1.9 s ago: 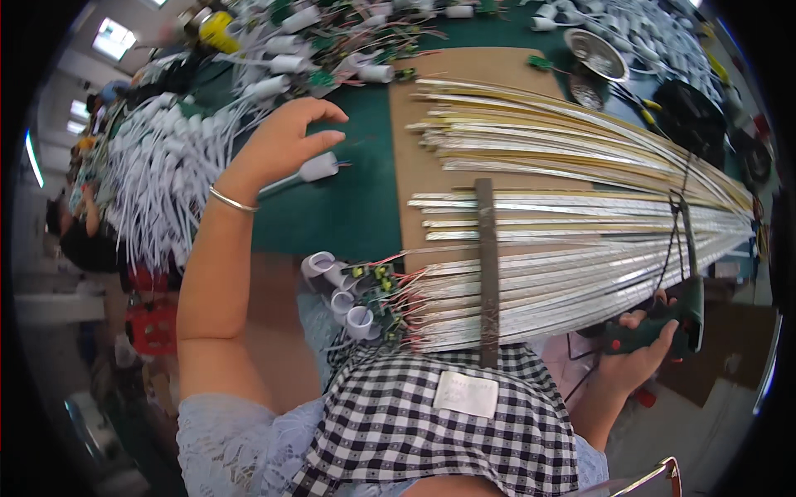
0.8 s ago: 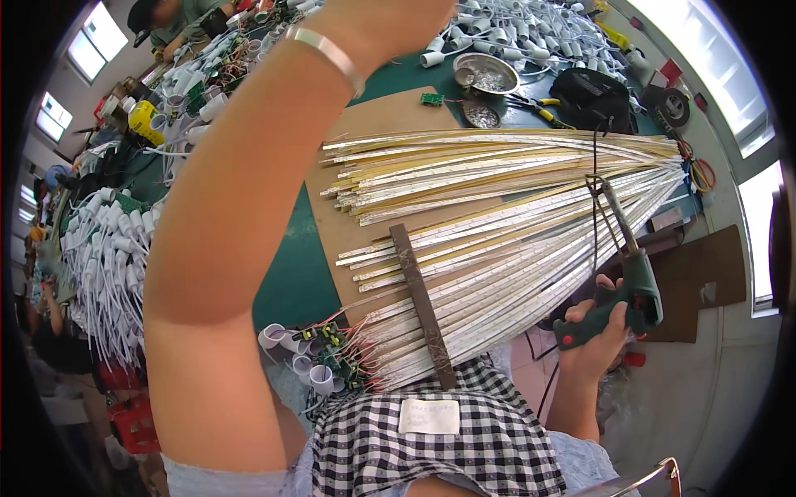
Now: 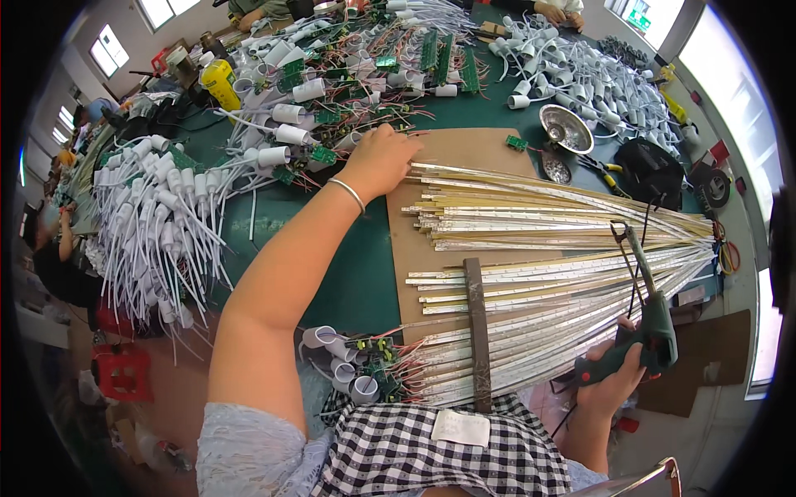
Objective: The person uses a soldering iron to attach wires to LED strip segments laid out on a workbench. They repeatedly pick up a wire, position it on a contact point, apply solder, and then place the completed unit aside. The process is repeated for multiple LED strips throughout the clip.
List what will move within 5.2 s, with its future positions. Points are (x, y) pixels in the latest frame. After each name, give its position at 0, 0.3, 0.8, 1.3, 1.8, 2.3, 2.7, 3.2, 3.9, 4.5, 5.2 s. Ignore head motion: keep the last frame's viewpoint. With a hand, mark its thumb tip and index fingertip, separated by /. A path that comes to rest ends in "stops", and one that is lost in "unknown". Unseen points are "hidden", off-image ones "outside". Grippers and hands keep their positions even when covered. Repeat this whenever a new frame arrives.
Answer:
green soldering gun: (655, 326) (649, 323) (596, 350) (545, 383) (541, 383) (531, 388) (531, 389) (537, 383) (527, 389) stops
left hand: (403, 157)/(414, 147) (397, 147)/(404, 144) (393, 326)/(398, 321) (404, 318)/(408, 308) (409, 315)/(414, 313) (414, 319)/(417, 316) (413, 318)/(417, 314) (413, 324)/(418, 316) stops
right hand: (638, 342)/(641, 322) (633, 339)/(635, 317) (580, 375)/(574, 347) (523, 408)/(517, 380) (516, 407)/(513, 383) (507, 413)/(504, 395) (507, 411)/(504, 394) (516, 404)/(511, 379) (506, 410)/(502, 392) (500, 409)/(499, 389) (499, 410)/(500, 389)

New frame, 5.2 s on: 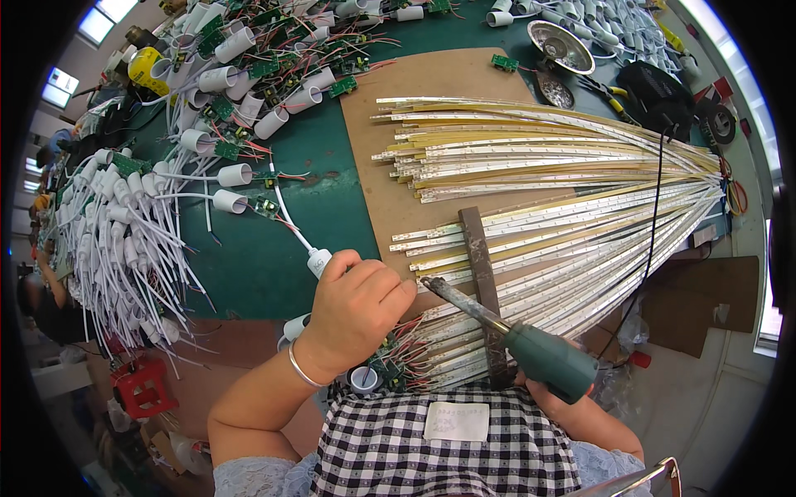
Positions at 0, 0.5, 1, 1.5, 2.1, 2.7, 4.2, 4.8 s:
green soldering gun: (542, 357) (540, 357) (572, 343) (570, 339) (568, 340) (578, 328) (536, 355) (564, 351)
right hand: (516, 381)/(516, 357) (516, 383)/(515, 361) (551, 374)/(534, 334) (550, 373)/(536, 330) (547, 373)/(535, 332) (560, 360)/(554, 316) (514, 382)/(513, 364) (539, 374)/(534, 343)

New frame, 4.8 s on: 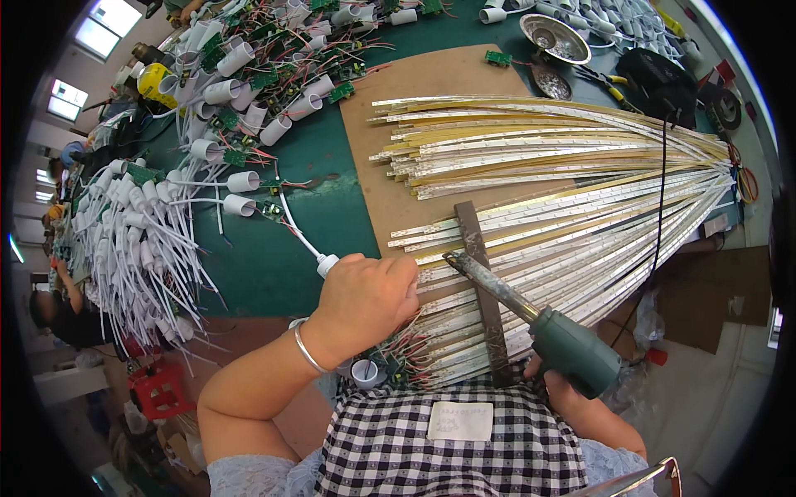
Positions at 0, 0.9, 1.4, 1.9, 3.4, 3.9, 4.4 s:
green soldering gun: (567, 345) (576, 342) (546, 346) (548, 343) hidden (641, 307) (620, 325)
white socket with cable and circuit board: (328, 266) (326, 266) (325, 265) (327, 265) (330, 254) (329, 263) (338, 299)
left hand: (406, 287)/(404, 283) (406, 284)/(405, 278) (405, 285)/(402, 280) (405, 284)/(405, 279) (411, 265)/(404, 261) (410, 277)/(402, 274) (353, 282)/(375, 265)
right hand: (542, 369)/(537, 337) (555, 373)/(542, 328) (523, 377)/(522, 351) (523, 369)/(524, 338) unknown

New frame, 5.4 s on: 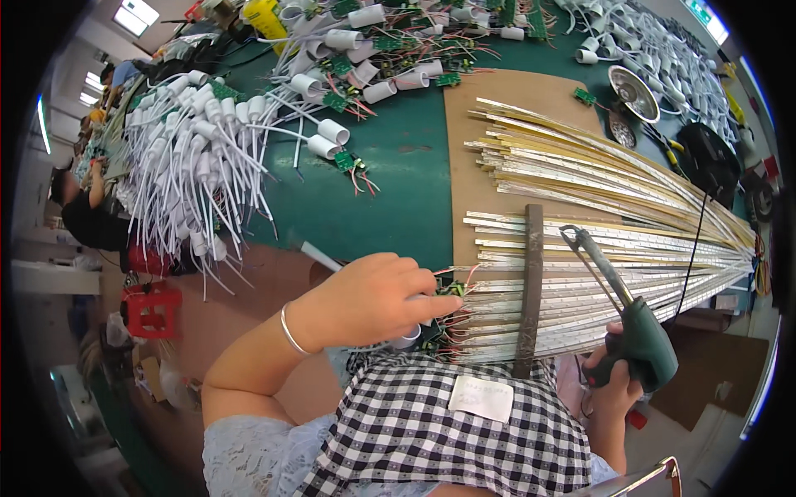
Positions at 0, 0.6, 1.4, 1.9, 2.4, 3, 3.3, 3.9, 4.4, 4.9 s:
green soldering gun: (644, 340) (642, 339) (605, 336) (587, 348) (591, 360) (577, 367) (565, 366) (558, 362) (574, 363) (570, 364)
white socket with cable and circuit board: (400, 333) (407, 310) stops
white socket with cable and circuit board: (323, 147) (314, 152) (393, 201) (395, 211) (393, 224) stops
left hand: (414, 321)/(453, 304) (349, 190)/(358, 180) (453, 252)/(457, 247) (457, 263)/(467, 259) (457, 282)/(461, 276) (452, 272)/(465, 265) stops
right hand: (618, 362)/(621, 322) (614, 361)/(620, 324) (581, 358)/(578, 326) (564, 365)/(561, 339) (569, 382)/(565, 350) (550, 382)/(551, 359) (541, 372)/(545, 353) (538, 373)/(540, 354) (547, 375)/(545, 360) (542, 378)/(541, 366)

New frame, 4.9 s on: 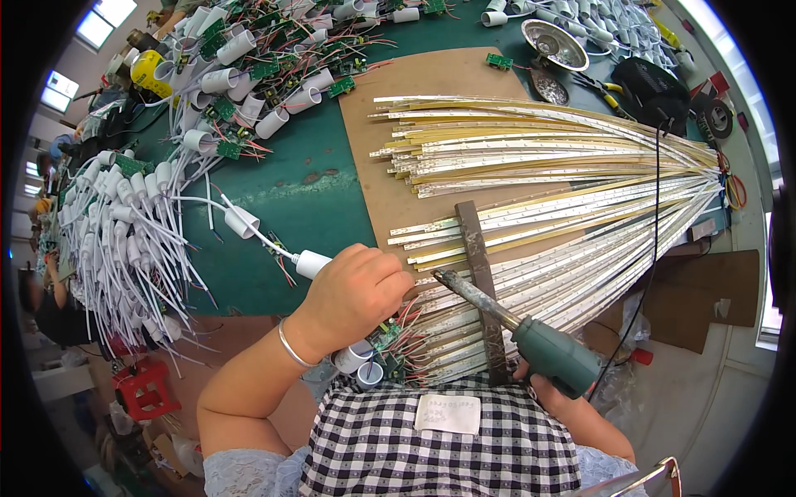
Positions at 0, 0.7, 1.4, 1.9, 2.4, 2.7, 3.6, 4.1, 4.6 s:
green soldering gun: (550, 353) (552, 350) (540, 358) (534, 356) (562, 358) (557, 353) (547, 352) (549, 348) (537, 350)
left hand: (395, 295)/(405, 286) (401, 286)/(403, 281) stops
right hand: (523, 374)/(518, 363) (528, 370)/(522, 355) (523, 373)/(520, 350) (513, 381)/(513, 356) (530, 373)/(529, 347) (527, 372)/(525, 350) (521, 375)/(518, 359) (523, 372)/(520, 352) (513, 378)/(513, 355)

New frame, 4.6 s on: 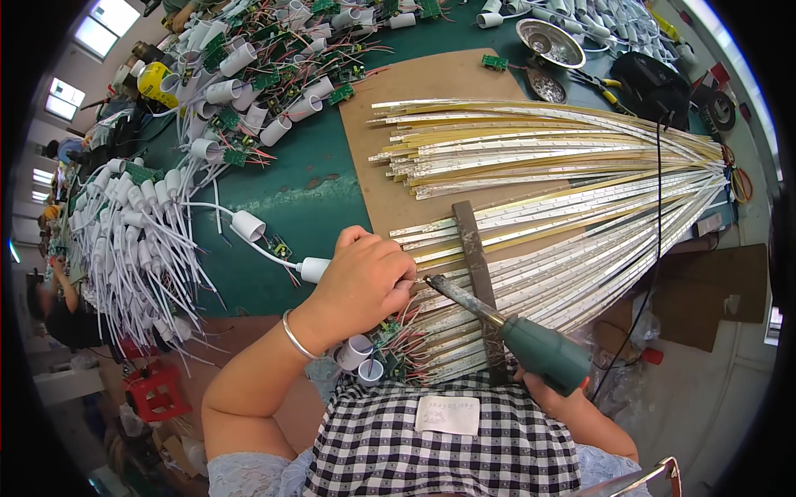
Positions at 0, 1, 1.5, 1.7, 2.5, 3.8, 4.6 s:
green soldering gun: (539, 349) (564, 339) (578, 335) (583, 333) (605, 321) (583, 324) (555, 352)
white socket with cable and circuit board: (315, 270) (314, 270) (312, 270) (305, 271) (334, 345) (335, 348) hidden
white socket with cable and circuit board: (247, 226) (247, 226) (247, 226) (247, 226) (247, 226) (307, 264) (310, 277)
left hand: (405, 284)/(404, 279) (405, 285)/(402, 280) (404, 284)/(402, 281) (382, 293)/(390, 276) (333, 366)/(332, 329) (399, 280)/(402, 275) (398, 283)/(406, 280)
right hand: (515, 377)/(515, 354) (538, 368)/(537, 331) unknown

